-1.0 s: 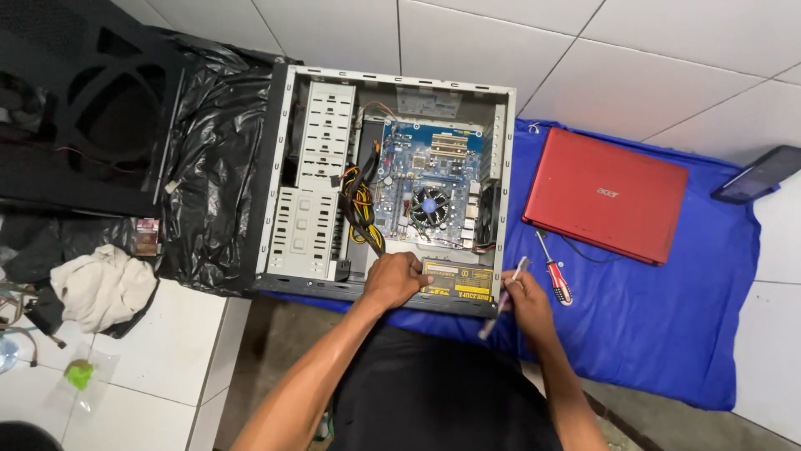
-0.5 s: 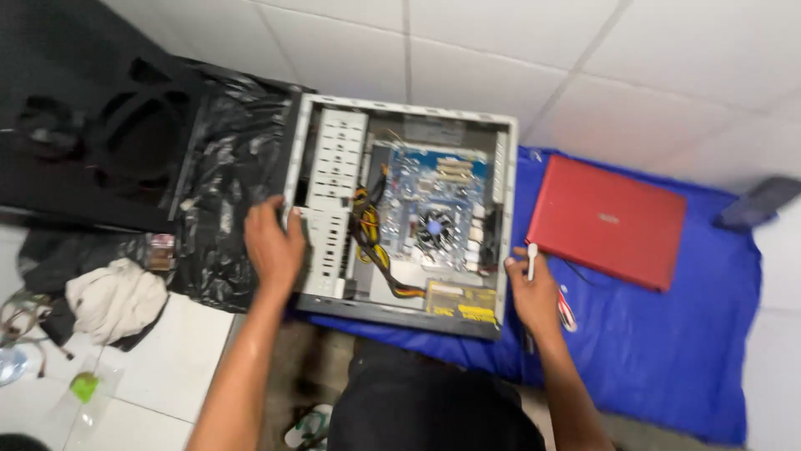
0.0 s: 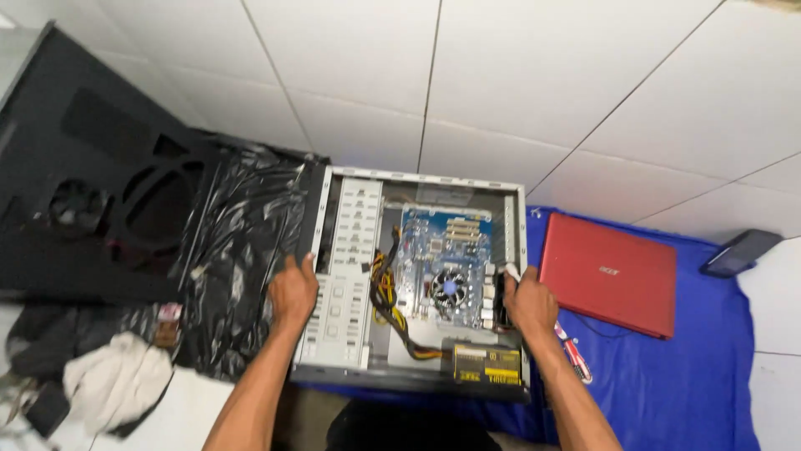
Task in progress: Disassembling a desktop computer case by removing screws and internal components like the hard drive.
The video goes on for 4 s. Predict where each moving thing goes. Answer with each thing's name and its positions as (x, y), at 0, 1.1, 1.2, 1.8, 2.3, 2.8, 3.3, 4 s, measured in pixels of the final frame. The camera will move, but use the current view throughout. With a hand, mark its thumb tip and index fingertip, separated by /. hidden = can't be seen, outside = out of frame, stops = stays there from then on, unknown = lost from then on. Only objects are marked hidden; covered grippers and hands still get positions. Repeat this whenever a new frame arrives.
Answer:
white toothbrush: (516, 278) (555, 321) (550, 333) (550, 347) (550, 342) (557, 357) (571, 361) (566, 357)
left hand: (309, 257)/(295, 264) (418, 302)/(424, 286) (472, 311)/(475, 286) (513, 328)/(507, 319) (517, 321)/(514, 291) (515, 306)/(510, 282) (518, 332)/(513, 302) (517, 333)/(514, 302)
right hand: (507, 277)/(525, 283) (537, 310)/(535, 305) (534, 327)/(532, 321) (524, 355)/(529, 325) (522, 354)/(528, 328) (534, 361)/(527, 340) (573, 374)/(566, 356) (559, 389)/(564, 377)

